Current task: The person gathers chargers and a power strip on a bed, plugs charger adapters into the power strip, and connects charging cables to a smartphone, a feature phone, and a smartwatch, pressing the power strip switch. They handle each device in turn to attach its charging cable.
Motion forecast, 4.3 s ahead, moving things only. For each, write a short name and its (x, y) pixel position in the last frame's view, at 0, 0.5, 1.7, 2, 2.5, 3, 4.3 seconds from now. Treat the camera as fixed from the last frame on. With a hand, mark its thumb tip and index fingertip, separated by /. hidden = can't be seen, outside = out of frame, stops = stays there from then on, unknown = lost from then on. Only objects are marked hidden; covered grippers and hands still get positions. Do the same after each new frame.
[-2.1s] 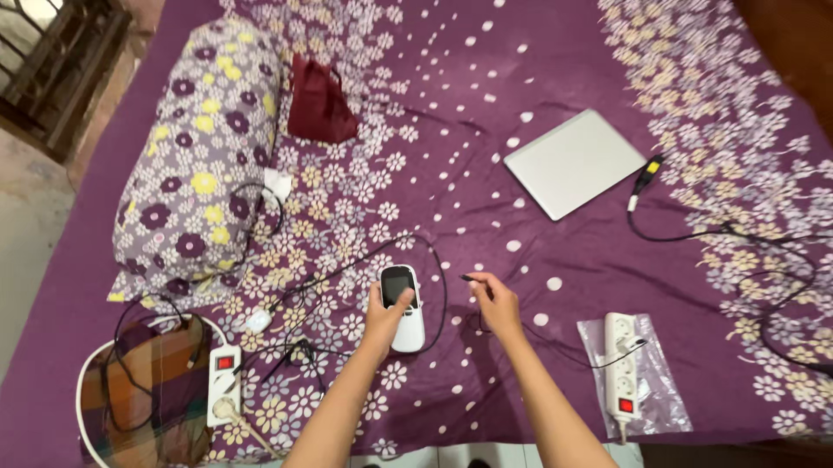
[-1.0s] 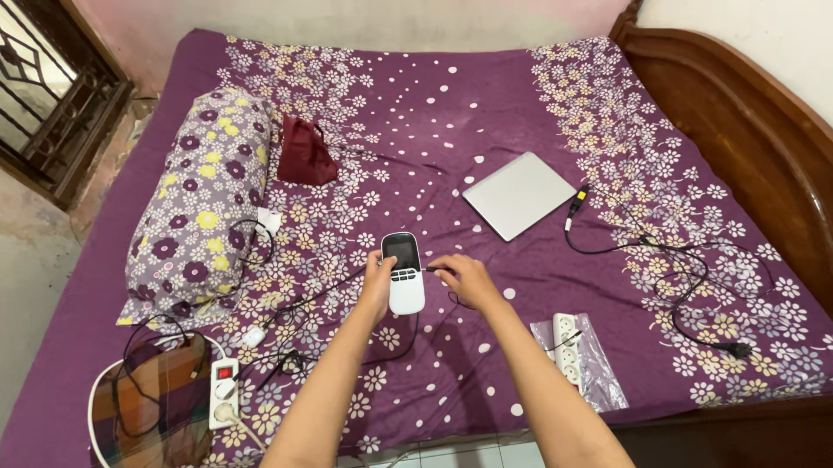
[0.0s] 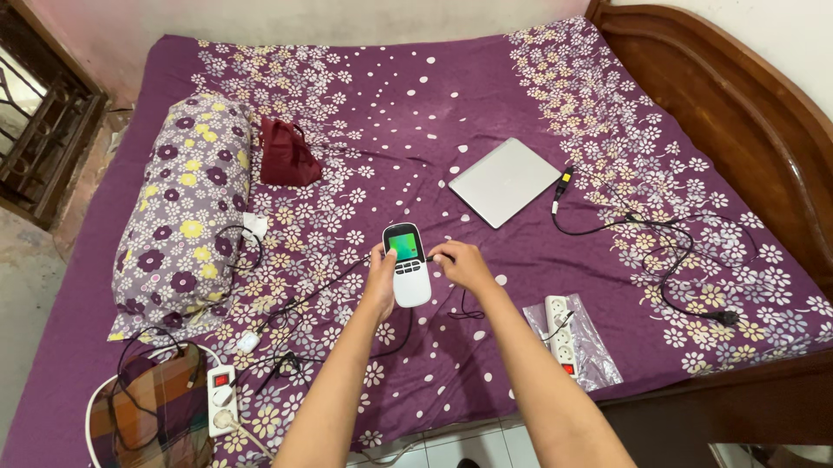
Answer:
white feature phone: (407, 264) (411, 261) (409, 276) (422, 274) (424, 274) (420, 276) (446, 310)
thin black charging cable: (466, 313) (468, 302) (471, 322) (469, 321) (468, 317) (473, 317) (508, 340)
left hand: (393, 250)/(395, 243) (392, 245)/(399, 237) (390, 261)/(397, 258) (404, 259)/(408, 255) (407, 259)/(412, 254) (403, 260)/(409, 258) (429, 294)/(439, 291)
right hand: (435, 259)/(431, 252) (440, 255)/(434, 248) (434, 270)/(430, 254) (447, 269)/(441, 251) (450, 267)/(444, 251) (449, 266)/(444, 254) (464, 300)/(464, 301)

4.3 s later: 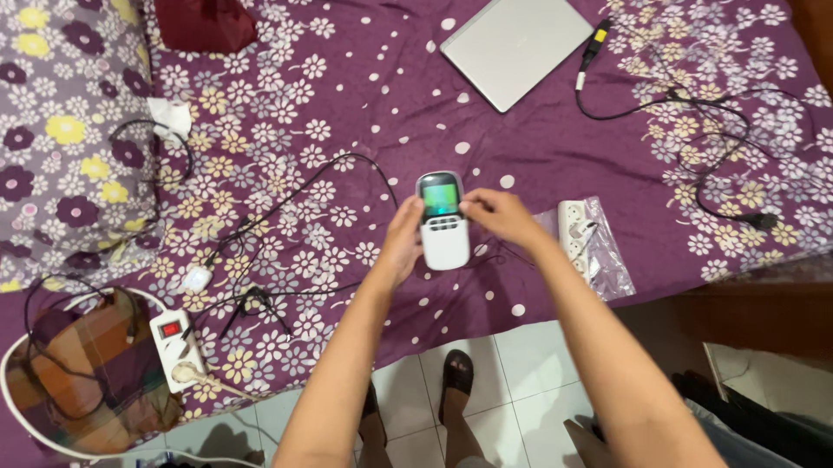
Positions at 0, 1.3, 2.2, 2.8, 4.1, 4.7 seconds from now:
white feature phone: (442, 221) (436, 241) stops
black smartwatch: (252, 300) (264, 304) (280, 295) (310, 252) (445, 194) (561, 138)
left hand: (420, 201)/(431, 194) (300, 308)/(278, 310) (293, 297)/(300, 293) (326, 238)/(334, 246) (431, 152)/(441, 167) (478, 113)/(447, 107)
right hand: (464, 207)/(463, 206) (329, 291)/(326, 284) (325, 273)/(317, 272) (332, 225)/(323, 206) (450, 166)/(443, 121) (566, 132)/(558, 117)

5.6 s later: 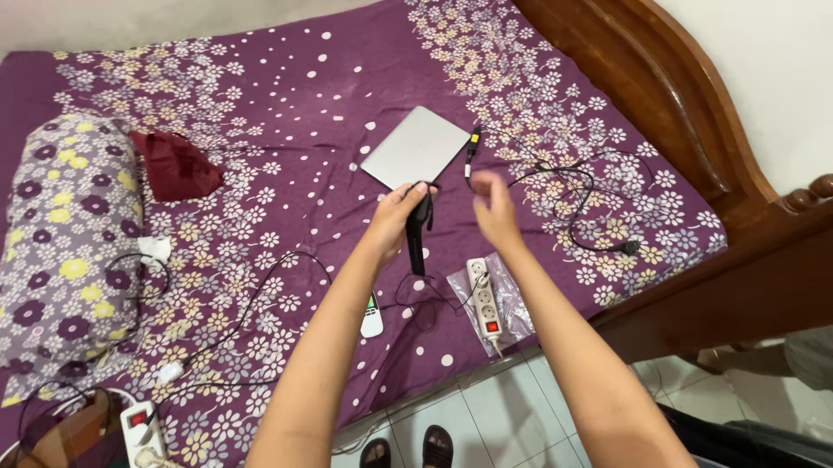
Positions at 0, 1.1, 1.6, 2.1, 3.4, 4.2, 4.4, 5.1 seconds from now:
black smartwatch: (419, 212) (412, 207) (439, 203) (404, 184) (439, 256) (425, 307) stops
thin black charging cable: (427, 304) (427, 304) (427, 304) (427, 304) (489, 301) (467, 325) (465, 332) (461, 329)
left hand: (424, 187)/(435, 192) (415, 185)/(428, 192) (440, 181)/(450, 182) (389, 162)/(412, 166) (433, 235)/(448, 241) (419, 292)/(431, 296) stops
right hand: (476, 204)/(471, 182) (467, 215)/(459, 207) (415, 298)/(416, 273) (496, 310)/(502, 310) (534, 266)/(523, 261) (496, 305)/(502, 299) (493, 306)/(499, 303) (492, 301)/(501, 305)

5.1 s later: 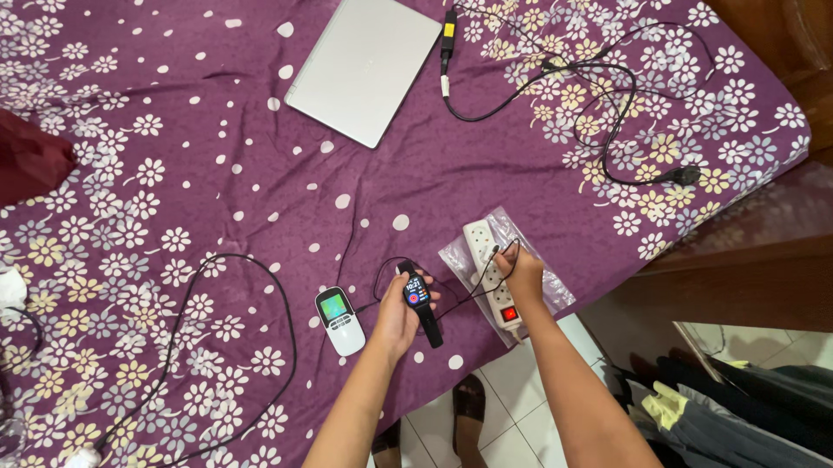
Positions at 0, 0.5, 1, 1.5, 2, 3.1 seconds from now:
black smartwatch: (415, 291) (419, 295) (421, 293) (428, 270) (435, 287) (400, 229)
thin black charging cable: (462, 300) (462, 296) (464, 298) (469, 292) (394, 266) (453, 271)
left hand: (405, 274)/(420, 274) (406, 279)/(421, 277) (409, 277)/(423, 276) (416, 251)/(431, 250) (425, 266)/(445, 259) (380, 209)/(393, 192)
right hand: (494, 254)/(506, 258) (486, 256)/(500, 257) (485, 261)/(500, 261) (491, 242)/(489, 234) (454, 233)/(443, 237) (445, 206)/(437, 214)

